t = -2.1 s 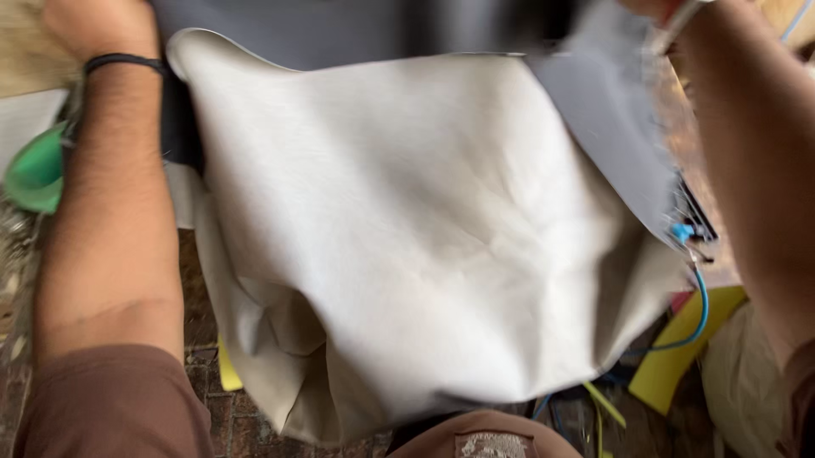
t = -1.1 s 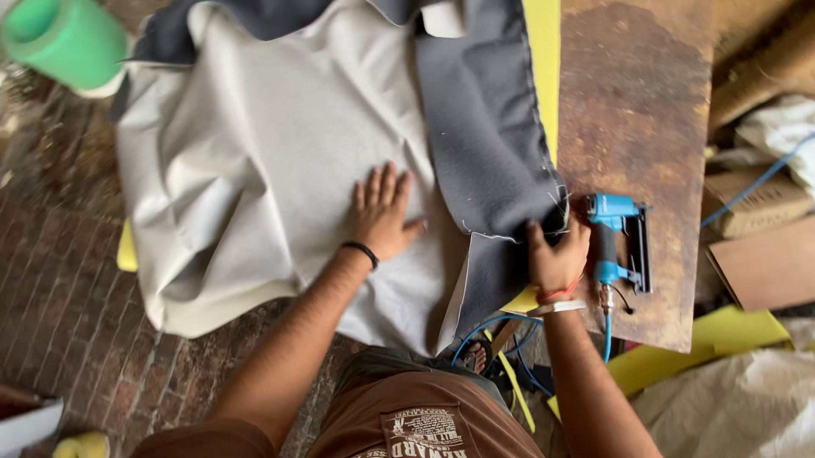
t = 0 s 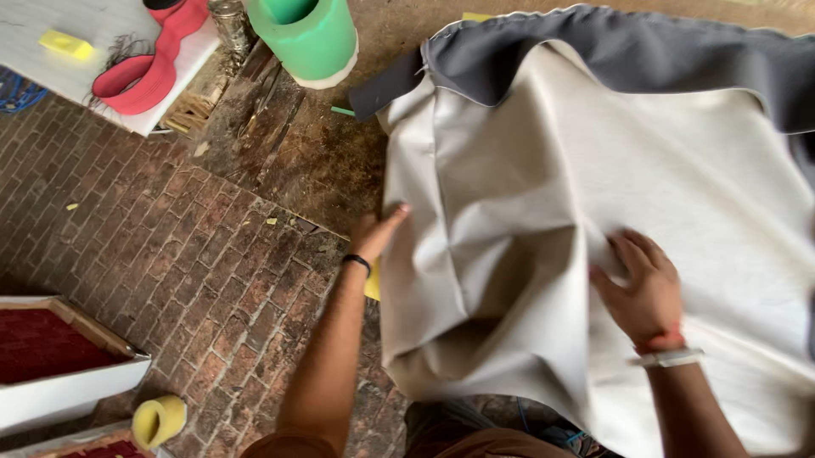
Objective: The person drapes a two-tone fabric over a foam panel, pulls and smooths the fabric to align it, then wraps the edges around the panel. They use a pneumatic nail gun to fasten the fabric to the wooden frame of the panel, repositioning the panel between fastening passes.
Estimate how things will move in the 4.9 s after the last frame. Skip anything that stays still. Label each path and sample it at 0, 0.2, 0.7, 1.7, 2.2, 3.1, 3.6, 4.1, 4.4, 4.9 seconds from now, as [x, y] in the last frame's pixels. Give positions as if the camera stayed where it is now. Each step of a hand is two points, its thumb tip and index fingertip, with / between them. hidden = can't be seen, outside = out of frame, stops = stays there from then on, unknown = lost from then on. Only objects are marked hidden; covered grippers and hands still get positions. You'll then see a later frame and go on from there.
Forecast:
white and dark gray fabric cover: [592, 223] [578, 221] [554, 207] [565, 231] [532, 271] [548, 270] [548, 276] [537, 265] [556, 268] [557, 266]
left hand: [399, 208]/[389, 215] [391, 200]/[381, 203] [347, 190]/[367, 205] [406, 294]/[408, 285] [399, 288]/[406, 285] [403, 259]/[412, 258] [406, 279]/[418, 268] [415, 237]/[423, 230] [428, 252]/[437, 260] [431, 259]/[427, 268]
right hand: [600, 265]/[615, 238] [569, 233]/[570, 219] [576, 226]/[577, 225] [448, 252]/[467, 213] [468, 263]/[496, 224] [437, 320]/[466, 295] [447, 352]/[444, 359] [438, 260]/[454, 229] [439, 225]/[451, 224] [446, 230]/[453, 228]

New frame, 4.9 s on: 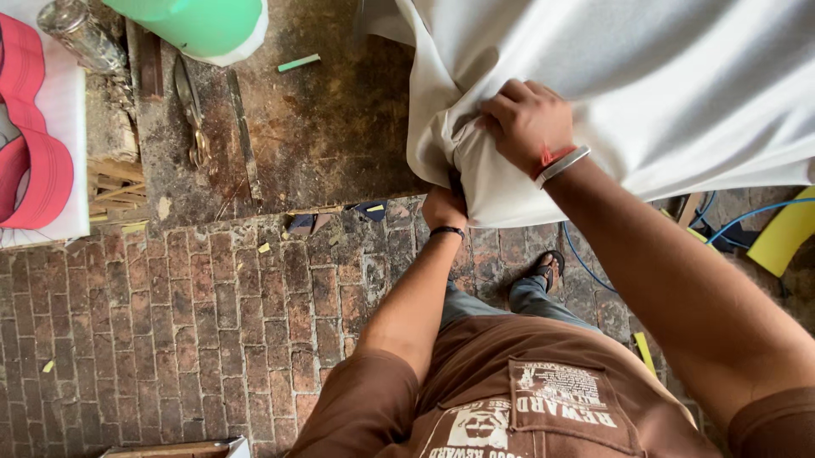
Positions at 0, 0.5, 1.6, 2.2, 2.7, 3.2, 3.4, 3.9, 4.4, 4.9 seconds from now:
white and dark gray fabric cover: [605, 89] [625, 73] outside outside outside outside outside outside outside outside
left hand: [456, 172]/[452, 185] [442, 169]/[420, 165] [646, 57]/outside outside outside outside [759, 3]/outside outside [799, 120]/[801, 85] outside
right hand: [482, 120]/[489, 113] [517, 132]/[522, 106] outside outside outside outside outside outside outside outside

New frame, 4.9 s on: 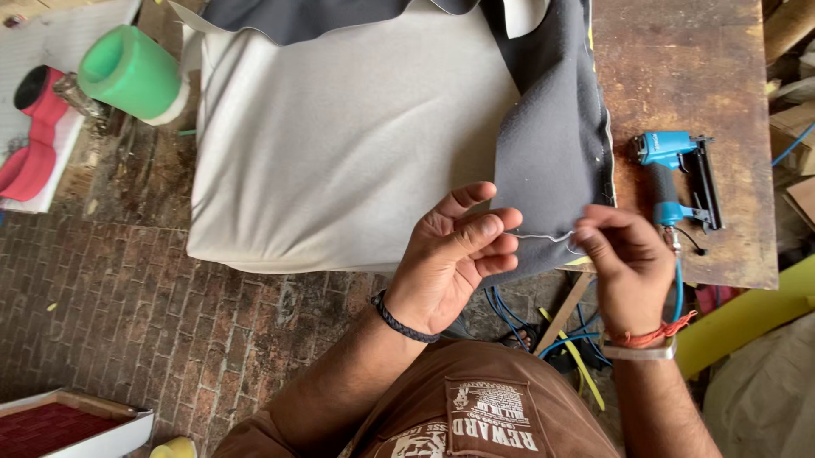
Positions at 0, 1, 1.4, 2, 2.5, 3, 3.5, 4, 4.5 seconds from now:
white and dark gray fabric cover: [388, 127] [388, 127] [388, 127] [388, 127] [388, 127] [407, 130] [418, 144] [416, 144] [435, 145]
left hand: [487, 225]/[493, 193] [506, 241]/[540, 205] [502, 240]/[548, 209] [501, 243]/[562, 209] [503, 198]/[529, 170] [536, 253]/[513, 259] [579, 272]/[570, 254] [539, 332]/[561, 294] [583, 230]/[612, 200]
right hand: [581, 234]/[591, 217] [518, 260]/[530, 242] [513, 264]/[526, 251] [523, 268]/[539, 264] [579, 276]/[611, 258] [569, 306]/[630, 282] [581, 273]/[590, 259] [581, 266]/[590, 259] [594, 251]/[578, 235]

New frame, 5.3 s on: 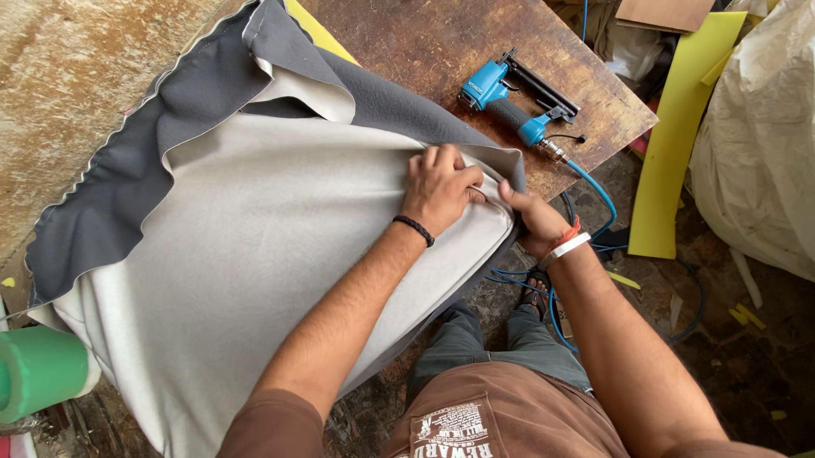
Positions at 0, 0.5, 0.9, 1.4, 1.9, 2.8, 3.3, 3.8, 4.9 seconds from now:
white and dark gray fabric cover: [267, 216] [273, 214] [262, 220] [268, 211] [264, 219] [259, 224] [258, 246] [257, 241] [258, 251]
left hand: [478, 196]/[476, 185] [482, 176]/[478, 177] [480, 172]/[474, 175] [485, 161]/[477, 165] [486, 162]/[478, 166] [492, 191]/[482, 194] [451, 207]/[442, 180] [428, 181]/[422, 154] [442, 185]/[450, 192]
right hand: [497, 191]/[484, 191] [492, 185]/[478, 193] [485, 183]/[489, 184] [492, 190]/[484, 194] [495, 182]/[484, 181] [495, 219]/[497, 207] [487, 229]/[490, 227] [481, 231]/[477, 234] [499, 259]/[502, 267]

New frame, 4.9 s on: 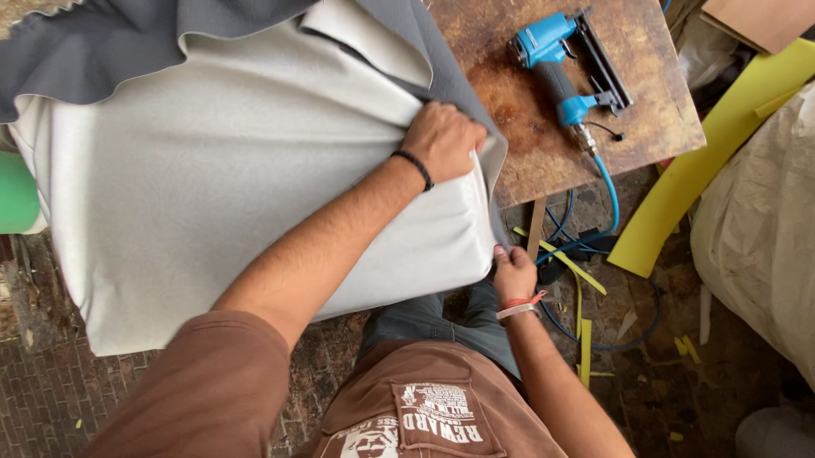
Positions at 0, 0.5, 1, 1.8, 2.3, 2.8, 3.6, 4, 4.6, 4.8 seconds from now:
white and dark gray fabric cover: [248, 153] [254, 173] [255, 153] [269, 142] [276, 153] [274, 150] [265, 153] [260, 154] [298, 128] [284, 121]
left hand: [465, 142]/[472, 152] [476, 236]/[480, 190] [467, 175]/[469, 131] [467, 192]/[471, 144] [455, 99]/[441, 53] [467, 104]/[448, 46] [492, 196]/[497, 166] [483, 149]/[476, 143] [321, 231]/[290, 197] [226, 249]/[182, 237]
right hand: [496, 237]/[496, 245] [483, 212]/[473, 214] [486, 216]/[482, 216] outside [465, 44]/[463, 40] [454, 0]/[464, 12] [503, 210]/[499, 208] [520, 189]/[504, 191] [594, 132]/[578, 133] [479, 126]/[477, 112]

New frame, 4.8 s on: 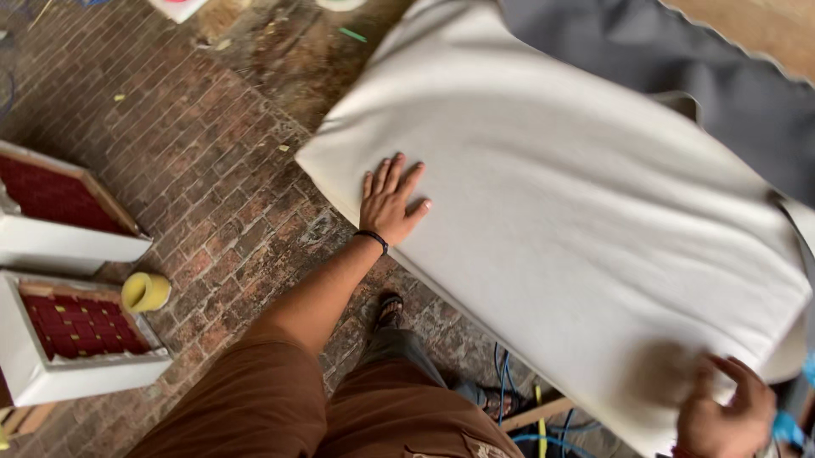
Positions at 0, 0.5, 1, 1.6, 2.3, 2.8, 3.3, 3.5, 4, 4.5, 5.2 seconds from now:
white and dark gray fabric cover: [579, 197] [512, 145] [504, 132] [503, 108] [484, 155] [477, 166] [481, 148] [475, 150] [458, 166] [454, 158] [467, 163]
left hand: [430, 200]/[421, 160] [404, 175]/[391, 135] [405, 63]/[404, 72] [430, 30]/[419, 35] [422, 106]/[424, 112] [425, 117]/[429, 130] [413, 131]/[421, 141] [406, 126]/[408, 133] [417, 132]/[419, 137] [362, 177]/[365, 173] [366, 183]/[373, 198]
right hand: [696, 374]/[707, 367] [428, 176]/[452, 140] [407, 135]/[424, 100] [408, 131]/[425, 95] [401, 95]/[431, 66] [432, 92]/[454, 72] [444, 72]/[453, 73] [446, 75]/[449, 71] [387, 114]/[396, 86] [340, 162]/[355, 148] [342, 155]/[356, 135]

